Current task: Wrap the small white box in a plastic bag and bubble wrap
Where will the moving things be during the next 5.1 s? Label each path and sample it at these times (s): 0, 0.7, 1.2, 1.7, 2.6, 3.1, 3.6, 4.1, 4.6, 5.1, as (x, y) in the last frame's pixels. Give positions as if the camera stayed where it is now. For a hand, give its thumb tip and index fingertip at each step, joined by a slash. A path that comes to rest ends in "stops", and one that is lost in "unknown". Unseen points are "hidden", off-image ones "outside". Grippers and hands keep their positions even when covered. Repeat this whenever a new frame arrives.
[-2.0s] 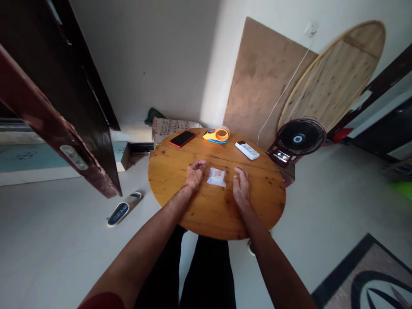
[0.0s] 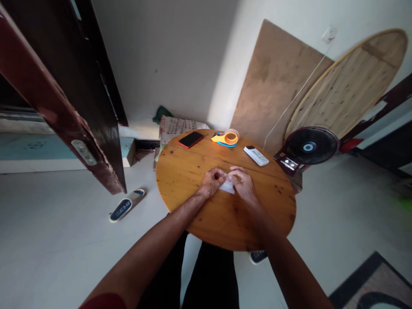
left hand: (227, 177)/(224, 176) (227, 176)/(223, 172) (226, 175)/(222, 172) (215, 168)/(215, 167) (222, 171)/(220, 171) (227, 177)/(224, 176) (228, 178)/(225, 177) (228, 177)/(225, 177) (225, 178)/(229, 178) (225, 177)/(228, 178)
right hand: (231, 175)/(228, 178) (228, 185)/(228, 174) (227, 185)/(227, 176) (243, 180)/(238, 175) (238, 182)/(235, 174) (240, 178)/(237, 173) (230, 169)/(228, 169) (230, 176)/(227, 178) (227, 183)/(225, 179) (226, 184)/(227, 175)

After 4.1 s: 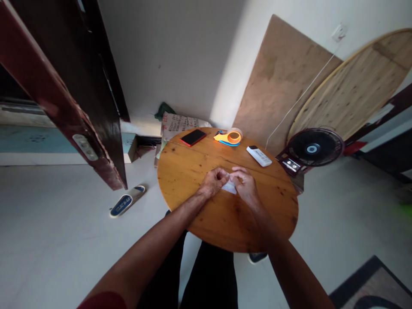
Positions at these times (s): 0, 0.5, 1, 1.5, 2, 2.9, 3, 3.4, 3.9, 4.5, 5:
right hand: (233, 176)/(229, 178) (230, 184)/(227, 179) (229, 184)/(229, 175) (228, 183)/(229, 175) (229, 184)/(230, 174) (237, 182)/(237, 173) (237, 183)/(237, 174) (237, 183)/(237, 175) (236, 182)/(237, 175) (233, 174)/(231, 176) (239, 162)/(237, 163)

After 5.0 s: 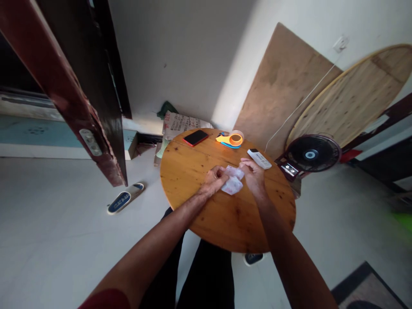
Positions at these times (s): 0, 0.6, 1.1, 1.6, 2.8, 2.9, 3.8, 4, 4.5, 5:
left hand: (226, 177)/(226, 173) (228, 177)/(227, 176) (233, 183)/(229, 177) (219, 173)/(219, 176) (234, 179)/(235, 182) (234, 181)/(236, 179) (226, 176)/(225, 172) (222, 171)/(219, 174) (216, 164)/(211, 173) (214, 164)/(211, 158)
right hand: (242, 164)/(239, 165) (253, 151)/(250, 152) (237, 170)/(240, 168) (253, 179)/(251, 179) (246, 170)/(243, 170) (245, 170)/(242, 170) (252, 168)/(250, 169) (252, 169)/(251, 169) (252, 171)/(252, 171) (251, 173)/(250, 172)

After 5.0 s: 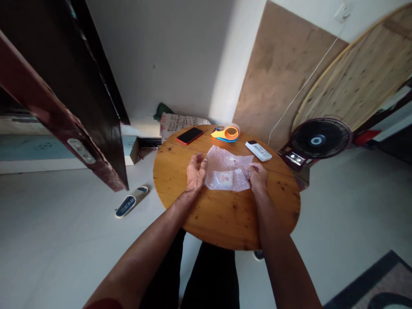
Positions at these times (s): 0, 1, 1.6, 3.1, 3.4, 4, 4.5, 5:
pink bubble wrap sheet: (228, 169) (227, 170) (226, 177) (224, 179) (223, 180) (222, 179) stops
small white box with red logo: (225, 179) (225, 179) (225, 179) (261, 182) (260, 182) (264, 182) stops
left hand: (206, 160)/(204, 155) (220, 191)/(227, 193) (218, 191)/(218, 192) (226, 202)/(219, 174) (227, 201)/(219, 174) (217, 181)/(211, 166) (219, 191)/(216, 175) (219, 192)/(214, 178)
right hand: (249, 166)/(248, 165) (248, 169)/(247, 165) (246, 169)/(246, 164) (259, 183)/(264, 179) (255, 180)/(254, 174) (236, 183)/(235, 175) (237, 182)/(237, 173) (232, 189)/(233, 182)

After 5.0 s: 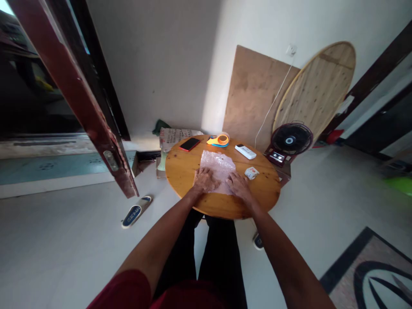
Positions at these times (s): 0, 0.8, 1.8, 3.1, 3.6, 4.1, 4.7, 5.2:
left hand: (220, 182)/(214, 173) (213, 178)/(210, 175) (212, 177)/(210, 175) (211, 177)/(209, 173) (211, 178)/(210, 173) (210, 174)/(210, 168) (226, 187)/(225, 175) (232, 194)/(231, 183)
right hand: (229, 179)/(229, 176) (228, 180)/(229, 175) (229, 181)/(230, 175) (230, 180)/(230, 175) (233, 180)/(233, 173) (232, 182)/(230, 180) (233, 182)/(232, 180) (239, 180)/(237, 174)

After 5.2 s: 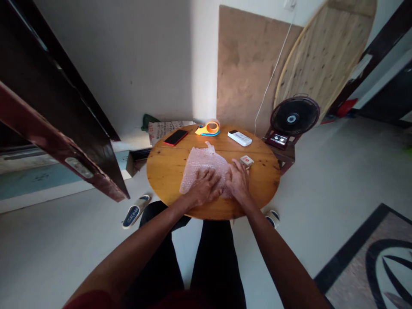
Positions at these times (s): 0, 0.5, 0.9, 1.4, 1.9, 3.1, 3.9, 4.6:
pink bubble wrap sheet: (207, 172) (207, 173) (207, 173) (207, 173) (207, 173) (207, 173) (206, 171) (208, 162)
small white box with red logo: (247, 161) (246, 160) (204, 164) (213, 163) (208, 168) stops
left hand: (221, 190)/(221, 177) (222, 191)/(221, 176) (221, 191)/(221, 175) (206, 180)/(203, 168) (206, 182)/(201, 165) (205, 183)/(201, 165) (196, 193)/(200, 192) (196, 166)/(197, 169)
right hand: (229, 172)/(227, 166) (243, 163)/(247, 158) (205, 169)/(201, 159) (213, 170)/(211, 159) (211, 173)/(209, 159) (212, 174)/(208, 160) (213, 174)/(209, 160) (219, 158)/(215, 154)

